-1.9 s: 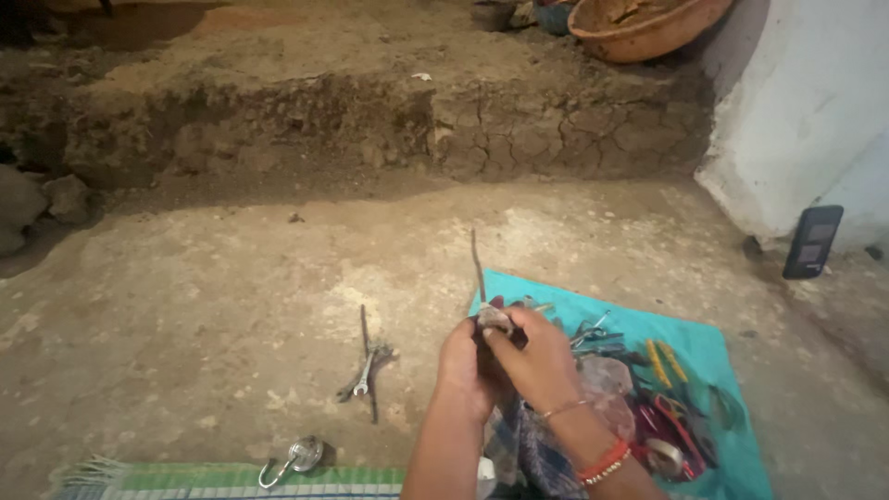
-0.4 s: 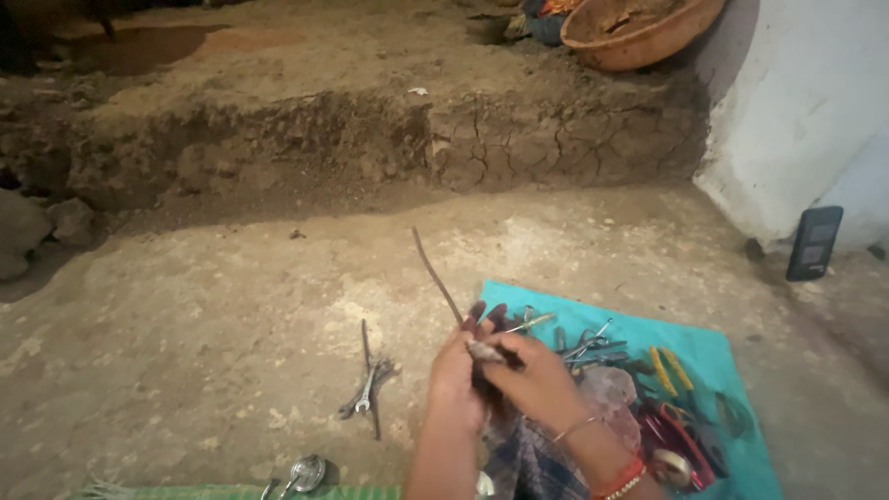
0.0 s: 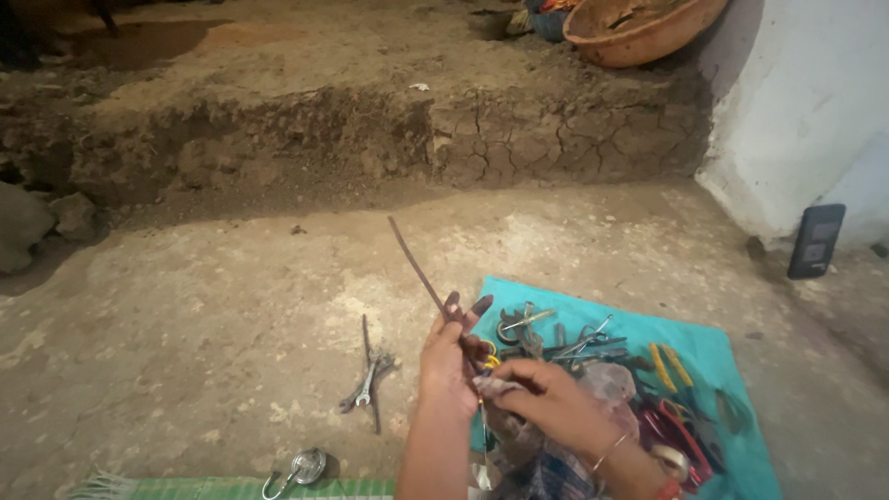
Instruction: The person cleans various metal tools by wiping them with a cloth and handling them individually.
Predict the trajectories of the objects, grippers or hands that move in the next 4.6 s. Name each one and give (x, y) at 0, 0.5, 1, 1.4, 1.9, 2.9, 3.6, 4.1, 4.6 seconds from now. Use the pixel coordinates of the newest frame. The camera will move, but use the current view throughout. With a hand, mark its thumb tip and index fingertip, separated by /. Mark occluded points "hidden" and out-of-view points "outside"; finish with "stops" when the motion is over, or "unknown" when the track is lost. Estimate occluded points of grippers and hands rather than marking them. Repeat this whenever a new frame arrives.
thin dark metal rod: (447, 314) (441, 315) (454, 301) (480, 288) (479, 283) (525, 282) (532, 287) (509, 313) (507, 315)
checked cloth rag: (531, 451) (510, 435) (517, 441) (523, 433) (520, 427) (548, 406) (546, 410) (548, 413) (549, 402)
left hand: (461, 324)/(456, 294) (440, 312)/(453, 295) (459, 319)/(467, 291) (481, 312)/(500, 296) (484, 308)/(495, 289) (508, 330)/(509, 306) (501, 332)/(506, 322) (489, 331)/(495, 325) (489, 331)/(492, 327)
right hand: (497, 399)/(486, 389) (487, 356)/(482, 353) (483, 365)/(482, 343) (499, 337)/(501, 332) (503, 346)/(504, 330) (512, 297)/(520, 286) (525, 297)/(530, 288) (525, 305)/(525, 295) (552, 307)/(544, 290)

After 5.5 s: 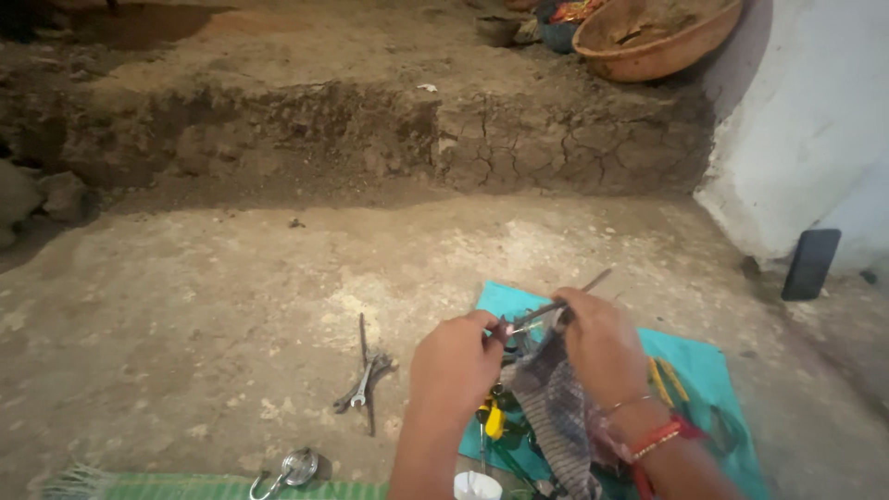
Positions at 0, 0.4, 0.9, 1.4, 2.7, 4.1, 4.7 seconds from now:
thin dark metal rod: (517, 324) (476, 340) (485, 340) (465, 354) (462, 347) (579, 319) (755, 241)
checked cloth rag: (553, 406) (536, 400) (535, 407) (520, 424) (509, 377) (677, 468) outside
left hand: (503, 334)/(495, 334) (483, 334)/(488, 325) (508, 333)/(506, 324) (487, 332)/(481, 334) (476, 330)/(472, 330) (620, 338)/(622, 335) (851, 313)/(831, 323)
right hand: (572, 322)/(559, 296) (555, 313)/(543, 293) (552, 318)/(541, 287) (524, 362)/(530, 340) (493, 347)/(484, 321) (667, 332)/(665, 286) (863, 358)/outside

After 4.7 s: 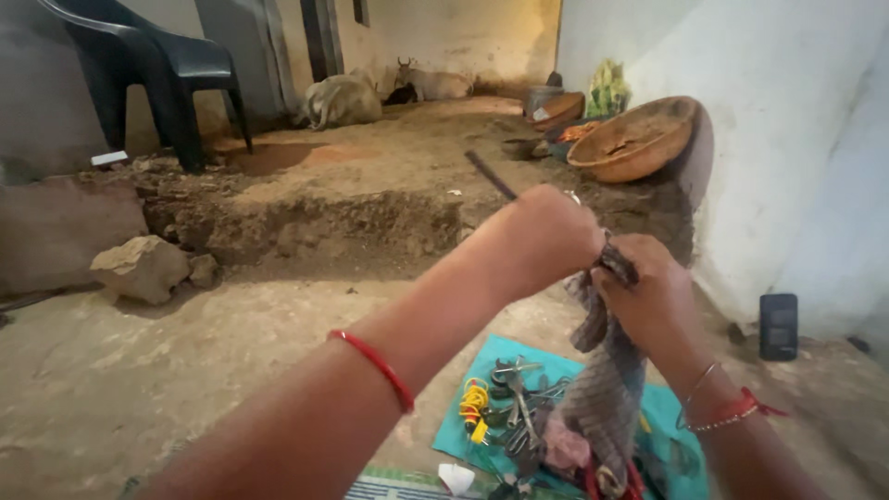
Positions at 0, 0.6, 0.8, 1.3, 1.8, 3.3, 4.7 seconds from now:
thin dark metal rod: (535, 218) (521, 189) (485, 177) (532, 219) (550, 282) (535, 316) (531, 304)
checked cloth rag: (606, 372) (650, 284) (600, 269) (574, 283) (597, 330) (598, 352) (585, 352)
left hand: (567, 244)/(566, 251) (496, 207)/(504, 196) (450, 203)/(455, 180) (528, 221)/(529, 202) (541, 270)/(548, 254) (497, 260)/(539, 243) (476, 247)/(527, 240)
right hand: (597, 272)/(608, 243) (617, 190)/(622, 145) (557, 146)/(548, 113) (546, 181)/(536, 155) (565, 232)/(555, 207) (534, 267)/(533, 249) (525, 273)/(520, 251)

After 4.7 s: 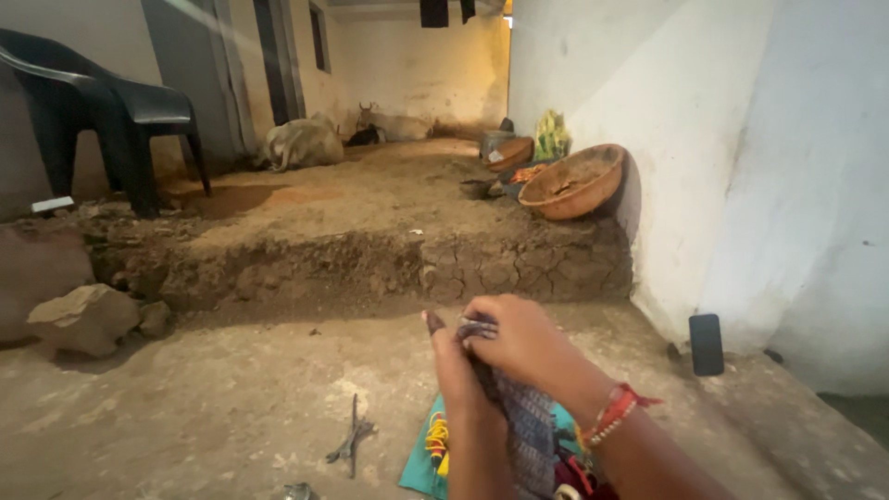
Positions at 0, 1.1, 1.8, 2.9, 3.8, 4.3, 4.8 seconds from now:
thin dark metal rod: (482, 372) (500, 377) (479, 374) (480, 368) (463, 348) (455, 338) (458, 339)
checked cloth rag: (525, 417) (542, 413) (537, 421) (534, 408) (521, 398) (535, 418) (543, 432)
left hand: (434, 320)/(478, 314) (444, 326)/(503, 315) (433, 329)/(481, 314) (434, 327)/(491, 311) (462, 343)/(485, 325) (457, 343)/(471, 328) (454, 340)/(464, 323)
right hand: (472, 344)/(469, 324) (491, 354)/(492, 339) (487, 374)/(485, 363) (482, 345)/(487, 333) (484, 331)/(474, 322) (480, 354)/(474, 344) (487, 366)/(475, 358)

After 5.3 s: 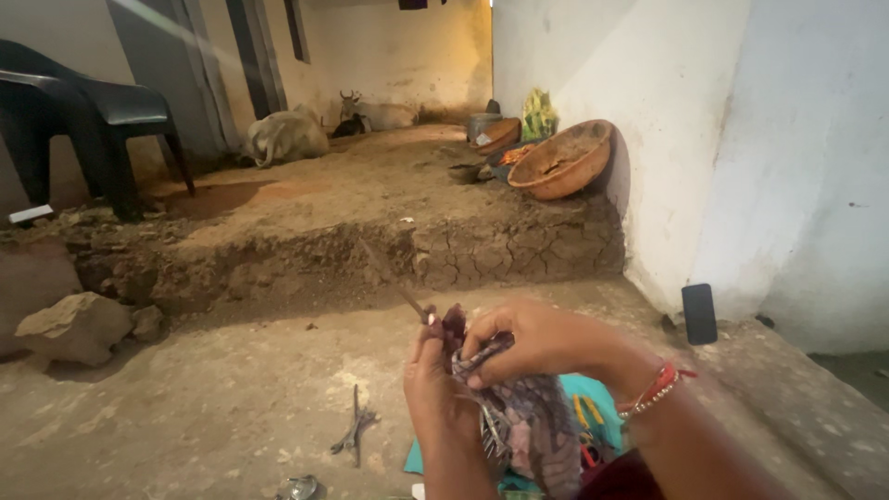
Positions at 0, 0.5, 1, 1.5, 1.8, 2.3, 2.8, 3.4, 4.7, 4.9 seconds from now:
thin dark metal rod: (425, 317) (426, 315) (426, 331) (412, 343) (426, 326) (441, 297) (436, 308) (486, 241) hidden hidden
checked cloth rag: (531, 417) (506, 406) (528, 408) (536, 418) (530, 406) (514, 400) (517, 416) (541, 369) hidden hidden
left hand: (431, 327)/(439, 315) (427, 322)/(442, 313) (425, 329)/(431, 321) (409, 335)/(409, 333) (415, 330)/(419, 300) (435, 328)/(454, 307) (433, 330)/(452, 309) (485, 259)/(503, 244) (489, 229)/(543, 214) (511, 245)/(553, 229)
right hand: (480, 385)/(473, 368) (458, 363)/(458, 348) (467, 361)/(465, 337) (495, 400)/(481, 370) (482, 362)/(475, 336) (460, 347)/(461, 320) (462, 373)/(459, 351) (501, 259)/(504, 242) (498, 249)/(489, 249) (524, 245)/(524, 250)

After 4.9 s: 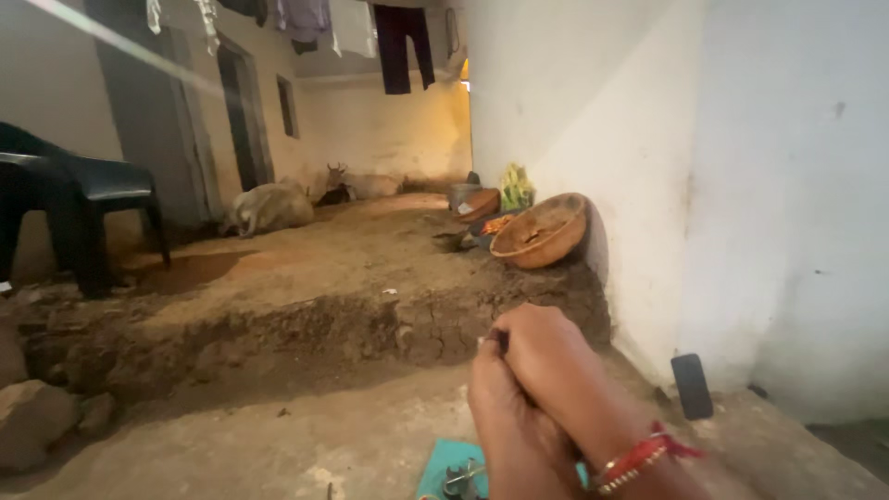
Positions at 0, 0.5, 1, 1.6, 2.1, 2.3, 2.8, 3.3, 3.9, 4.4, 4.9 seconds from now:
thin dark metal rod: hidden hidden (468, 311) (474, 324) (471, 340) (463, 337) (464, 350) (469, 365) (483, 359) (458, 363) (462, 361)
checked cloth rag: hidden (546, 445) (546, 438) (533, 441) (534, 439) (534, 449) (534, 425) (536, 428) (531, 422) stops
left hand: (486, 345)/(527, 328) (469, 309)/(489, 298) (475, 320)/(490, 314) (481, 318)/(497, 314) (473, 340)/(483, 330) (461, 331)/(479, 327) (471, 353)/(474, 336) (470, 371)/(481, 371) (473, 367)/(490, 367) (446, 367)/(441, 364) (441, 370)/(437, 377)
right hand: (500, 340)/(500, 343) (483, 317)/(486, 306) (481, 339)/(485, 322) (486, 332)/(491, 314) (485, 347)/(488, 324) (482, 359)/(478, 331) (477, 336)/(490, 313) (488, 338)/(497, 319) (501, 320)/(512, 311) (475, 342)/(485, 325) (481, 331)/(496, 320)

